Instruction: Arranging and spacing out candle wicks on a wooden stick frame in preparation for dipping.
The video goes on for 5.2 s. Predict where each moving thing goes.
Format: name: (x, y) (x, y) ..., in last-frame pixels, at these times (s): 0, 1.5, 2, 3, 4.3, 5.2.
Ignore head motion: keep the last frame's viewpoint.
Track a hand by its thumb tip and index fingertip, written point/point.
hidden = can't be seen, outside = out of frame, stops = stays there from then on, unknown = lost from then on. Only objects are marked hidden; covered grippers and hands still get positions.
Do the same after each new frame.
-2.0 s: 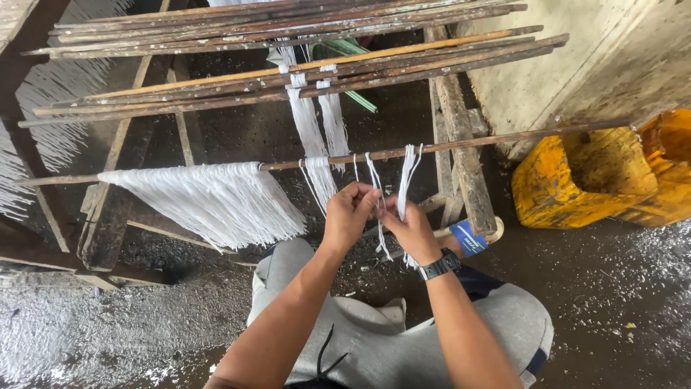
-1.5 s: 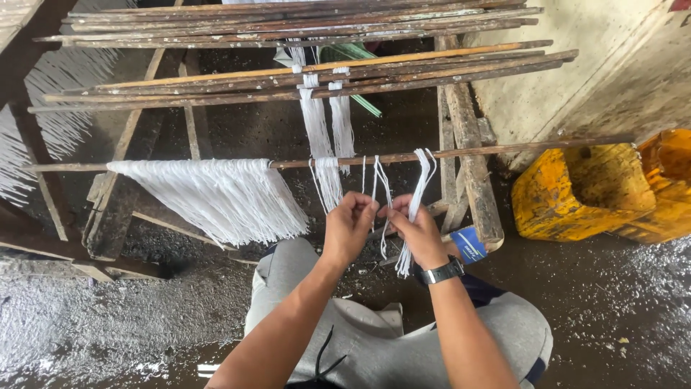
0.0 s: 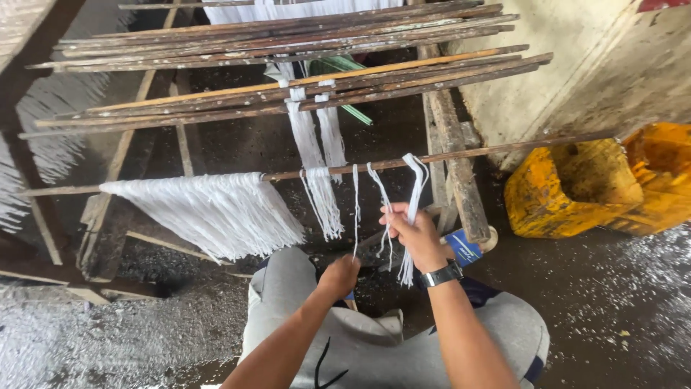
thin bunch of white candle wicks: (356, 211) (361, 196) (356, 173) (359, 184) stops
left hand: (359, 267)/(355, 268) (354, 255)/(357, 250) (354, 190)/(345, 170) (387, 201)/(391, 198) (384, 230)/(385, 229) (367, 286)/(360, 281)
right hand: (389, 215)/(384, 209) (392, 213)/(388, 207) (414, 200)/(403, 193) (399, 209)/(400, 203) (387, 216)/(388, 212) (398, 212)/(387, 211)

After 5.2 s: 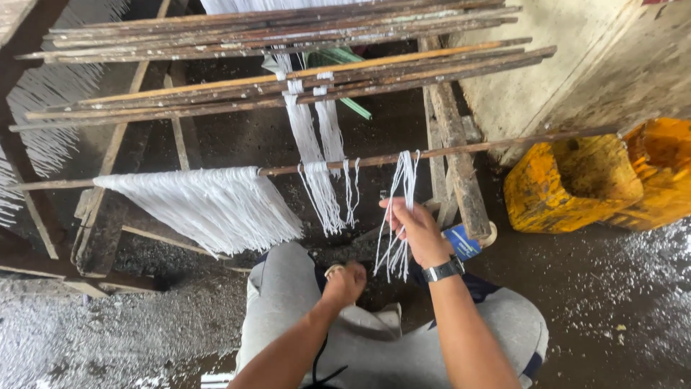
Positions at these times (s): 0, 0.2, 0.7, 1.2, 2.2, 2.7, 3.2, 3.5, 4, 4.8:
bunch of white candle wicks: (403, 205) (402, 204) (408, 203) (406, 199) (417, 204) (408, 199) (408, 200) (420, 207) (411, 200) (413, 204)
small bunch of white candle wicks: hidden hidden hidden (362, 201) (388, 195) (377, 182) (377, 182) (377, 182) (375, 195) (383, 182)
left hand: (365, 280)/(358, 276) (359, 222)/(360, 220) (351, 176)/(361, 181) (360, 261)/(361, 252) (350, 180)/(367, 189) (368, 249)/(354, 236) (391, 196)/(392, 193) (375, 186)/(387, 191) (374, 259)/(368, 260) (372, 180)/(386, 182)
right hand: (397, 206)/(385, 205) (391, 210)/(384, 206) (387, 206)/(389, 206) (396, 204)/(391, 198) (416, 195)/(411, 193) (403, 201)/(409, 194) (400, 204)/(405, 196) (415, 198)/(418, 195) (404, 201)/(407, 198) (411, 198)/(405, 196)

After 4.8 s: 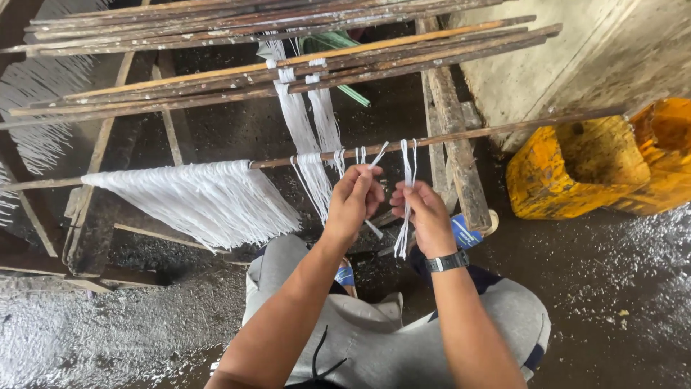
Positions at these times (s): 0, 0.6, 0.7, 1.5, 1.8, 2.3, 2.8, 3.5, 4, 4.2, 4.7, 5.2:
small bunch of white candle wicks: (363, 178) (365, 187) (363, 156) stops
left hand: (365, 171)/(380, 173) (365, 276)/(364, 269) (367, 266)/(361, 269) (392, 198)/(391, 198) (392, 204)/(385, 197) (395, 175)/(395, 175) (399, 179)/(398, 182) (400, 179)/(394, 183) (366, 160)/(371, 165) (378, 178)/(383, 183) (394, 241)/(395, 250) (382, 188)/(385, 180)
right hand: (406, 188)/(400, 186) (404, 189)/(406, 183) (403, 187)/(406, 183) (407, 187)/(406, 185) (407, 183)/(402, 186) (403, 187)/(406, 186) (398, 190)/(400, 186) (393, 195)/(392, 192) (426, 182)/(428, 177) (411, 187)/(403, 185) (385, 206)/(378, 201) (385, 204)/(385, 204)

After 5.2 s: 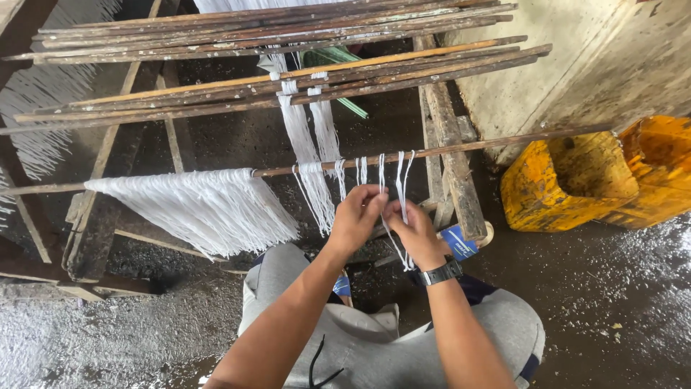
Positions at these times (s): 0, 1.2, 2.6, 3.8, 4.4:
left hand: (381, 198)/(384, 191) (392, 201)/(392, 198) (385, 232)/(390, 232) (374, 249)/(374, 248) (366, 215)/(376, 217)
right hand: (384, 214)/(384, 213) (398, 205)/(396, 202) (388, 210)/(387, 199) (381, 213)/(377, 209) (385, 216)/(386, 202)

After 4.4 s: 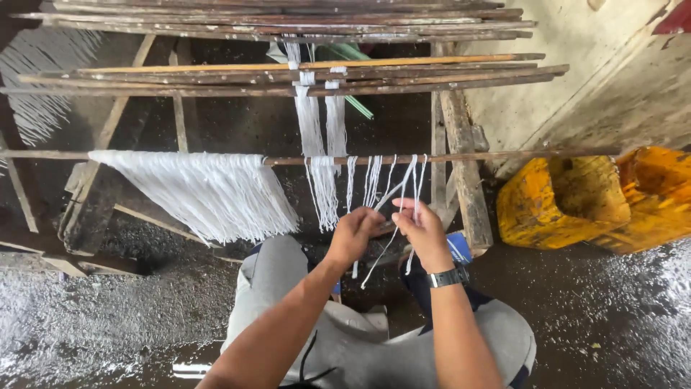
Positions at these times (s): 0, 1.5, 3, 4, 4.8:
left hand: (374, 213)/(384, 217) (403, 197)/(402, 192) (417, 199)/(413, 193) (373, 282)/(375, 280) (406, 186)/(402, 181)
right hand: (394, 216)/(396, 202) (398, 215)/(397, 213) (418, 204)/(418, 202) (417, 199)/(407, 199) (417, 204)/(421, 199)

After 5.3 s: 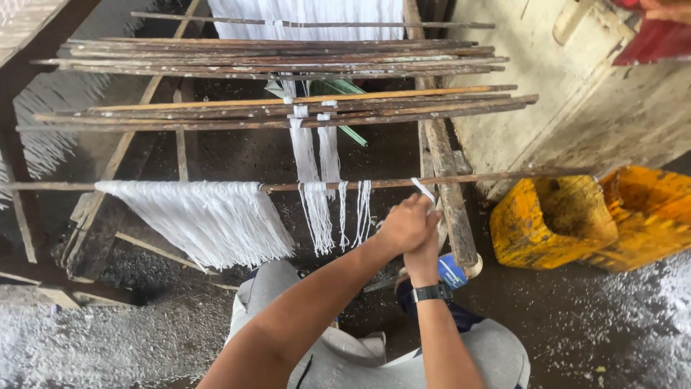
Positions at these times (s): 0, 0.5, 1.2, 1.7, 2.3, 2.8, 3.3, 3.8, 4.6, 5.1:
bunch of white candle wicks: (425, 193) (410, 204) stops
small bunch of white candle wicks: (363, 211) (363, 211) (358, 228) (370, 230) (366, 232) (368, 230) (371, 230) (380, 231) (408, 211) (408, 211)
left hand: (439, 213)/(431, 208) (327, 266)/(332, 261) (356, 212)/(360, 204) (369, 221)/(369, 216) (366, 227)/(365, 229) (369, 228)/(368, 230) (369, 226)/(369, 218) (369, 213)/(368, 195) (352, 241)/(354, 230) (321, 226)/(321, 216)
right hand: (402, 229)/(400, 224) (369, 221)/(376, 201) (369, 229)/(364, 220) (376, 233)/(375, 229) (367, 239)/(368, 233) (370, 234)/(369, 231) (373, 236)/(373, 230) (378, 239)/(375, 233) (356, 261)/(359, 256) (347, 227)/(340, 218)

